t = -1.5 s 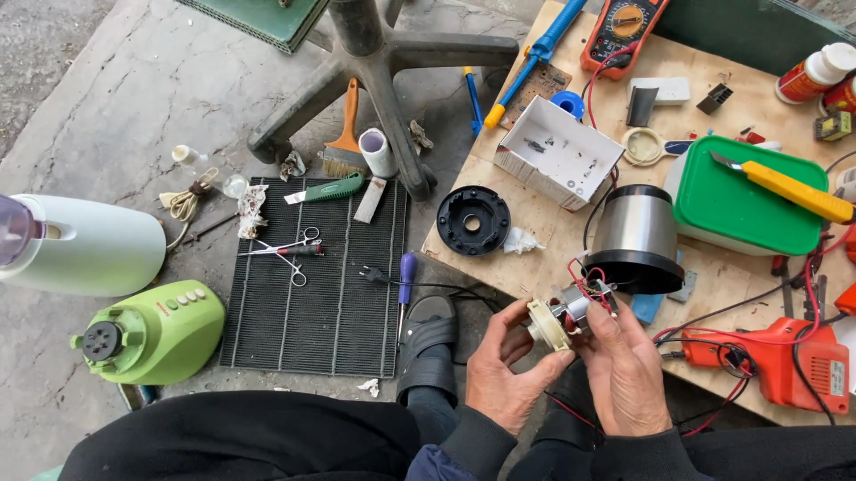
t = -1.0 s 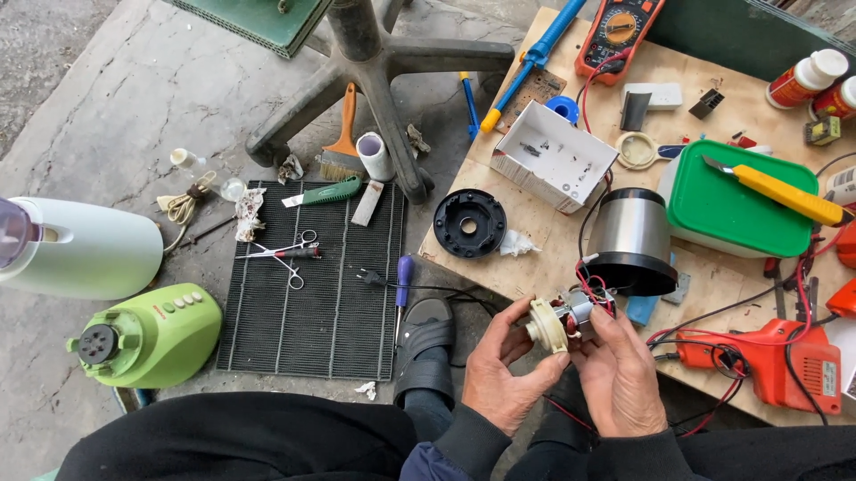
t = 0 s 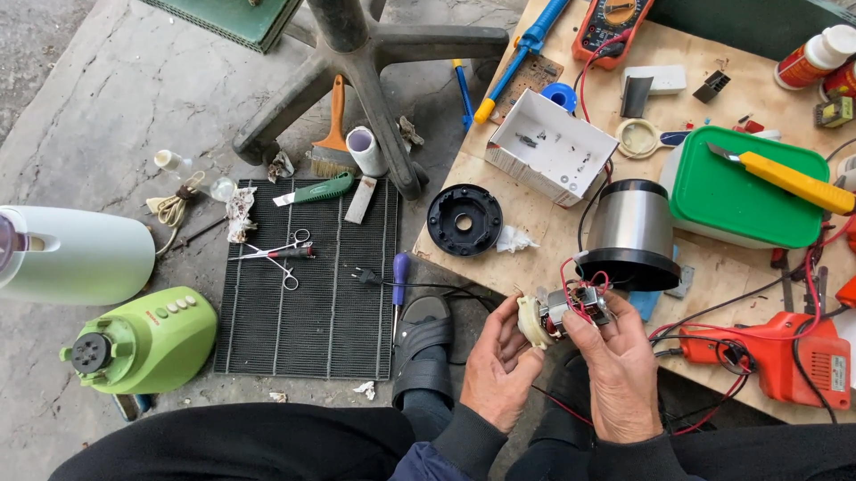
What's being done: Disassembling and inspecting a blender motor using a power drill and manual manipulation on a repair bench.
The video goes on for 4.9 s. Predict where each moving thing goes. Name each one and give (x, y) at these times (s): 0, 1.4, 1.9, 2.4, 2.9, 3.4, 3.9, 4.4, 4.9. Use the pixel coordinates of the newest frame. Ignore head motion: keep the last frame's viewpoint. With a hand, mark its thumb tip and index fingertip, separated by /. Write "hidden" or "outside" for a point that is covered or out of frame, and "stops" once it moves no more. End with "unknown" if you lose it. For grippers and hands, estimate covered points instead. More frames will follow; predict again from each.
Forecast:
small electric motor with cream plastic end and red wires: (562, 313) (545, 318) (551, 314) (562, 304) (568, 304) (555, 311) (533, 296) (536, 293) (547, 289)
left hand: (538, 350)/(522, 296) (517, 312)/(502, 284) (524, 312)/(512, 273) (538, 309)/(523, 269) (551, 321)/(527, 273) (542, 337)/(524, 294) (522, 307)/(501, 296) (518, 294)/(532, 293) (540, 301)/(545, 293)
right hand: (574, 318)/(594, 287) (542, 353)/(574, 296) (545, 353)/(580, 297) (561, 344)/(593, 288) (590, 340)/(601, 289) (581, 328)/(584, 279) (556, 291)/(557, 260) (557, 287)/(551, 253) (596, 307)/(594, 265)

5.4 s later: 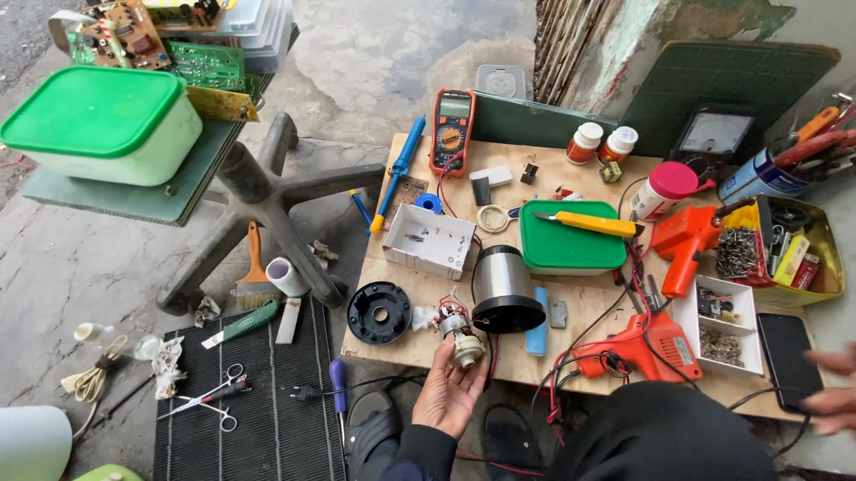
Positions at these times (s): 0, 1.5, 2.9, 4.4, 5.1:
small electric motor with cream plastic end and red wires: (459, 334) (468, 318) (479, 324) (461, 331) (469, 331)
left hand: (447, 342)/(454, 338) (456, 318)/(461, 319) (470, 328)/(480, 326) (442, 322)/(462, 325) (460, 318)/(466, 328)
right hand: (804, 379)/(787, 352) (724, 434)/(697, 431) (520, 340)/(516, 337) (603, 343)/(588, 341) (612, 339)/(600, 338)

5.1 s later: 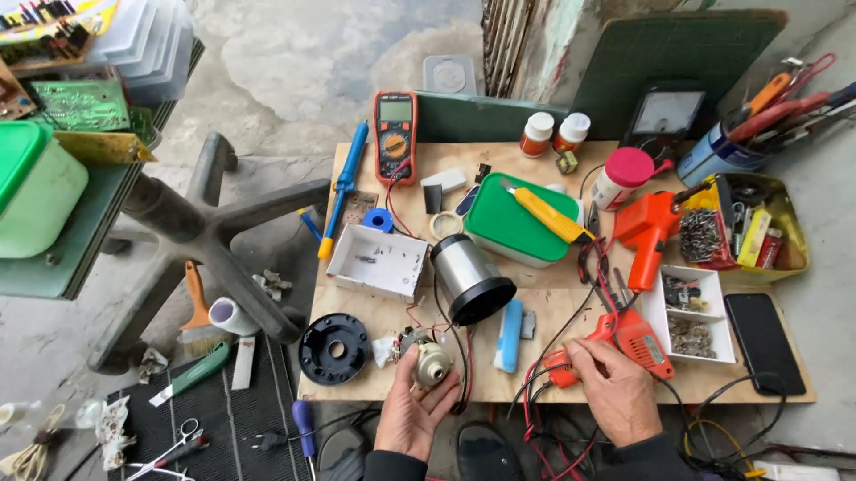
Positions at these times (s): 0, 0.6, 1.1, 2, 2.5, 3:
right hand: (575, 348)/(564, 346) (504, 299)/(499, 260) (448, 318)/(440, 295) outside/(601, 480) outside outside

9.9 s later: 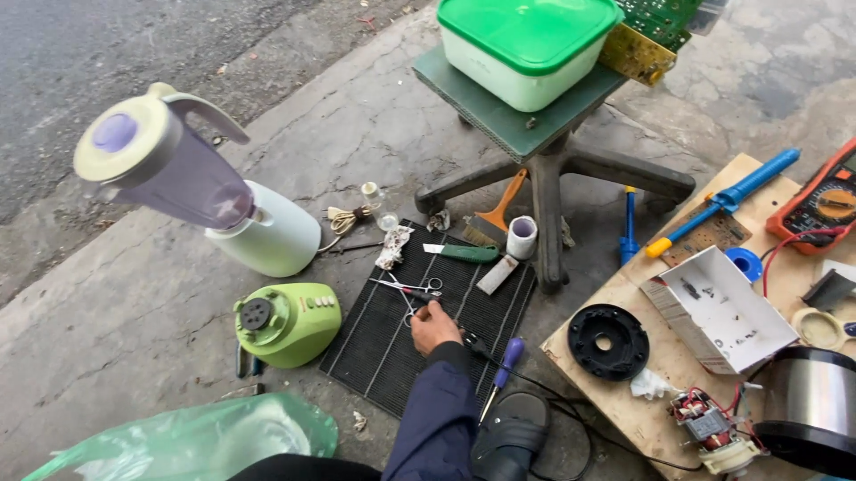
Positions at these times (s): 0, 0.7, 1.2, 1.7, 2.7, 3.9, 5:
small electric motor with cream plastic end and red wires: (712, 432) (712, 432) (712, 432) (729, 438) (711, 426) stops
screwdriver with red and black handle: (415, 291) (587, 323) outside outside outside outside outside
left hand: (432, 303)/(431, 312) (593, 341)/(579, 333) outside (765, 450)/(712, 454) (703, 405)/(704, 433) (709, 413)/(708, 434) (709, 409)/(721, 430)
right hand: (812, 454)/(801, 411) outside outside outside outside outside outside

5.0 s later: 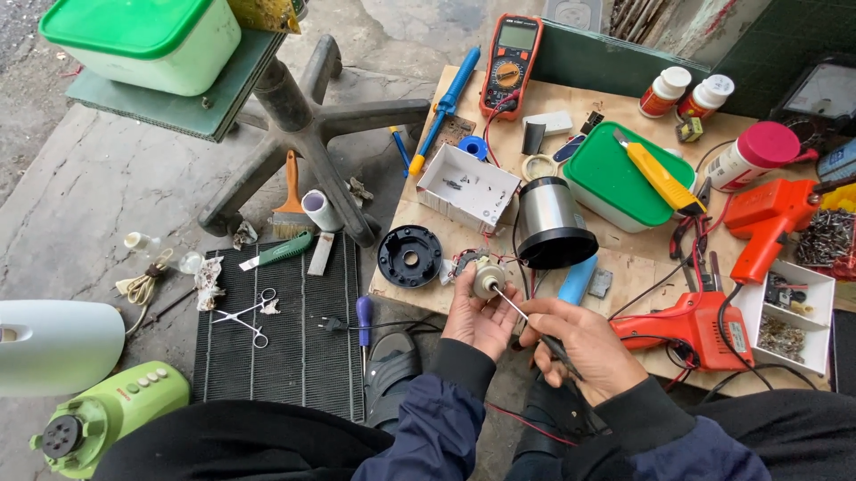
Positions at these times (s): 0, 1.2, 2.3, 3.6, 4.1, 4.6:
screwdriver with red and black handle: (539, 330) (533, 315) (522, 339) (532, 322) (536, 342) (537, 320)
left hand: (470, 267)/(495, 276) (480, 272)/(491, 281) (475, 265)/(498, 273) (483, 269)/(490, 273) stops
right hand: (531, 317)/(516, 311) (551, 318)/(526, 297) (516, 321)/(499, 325) (529, 330)/(530, 322) (527, 325)/(527, 336) (535, 323)/(538, 319)

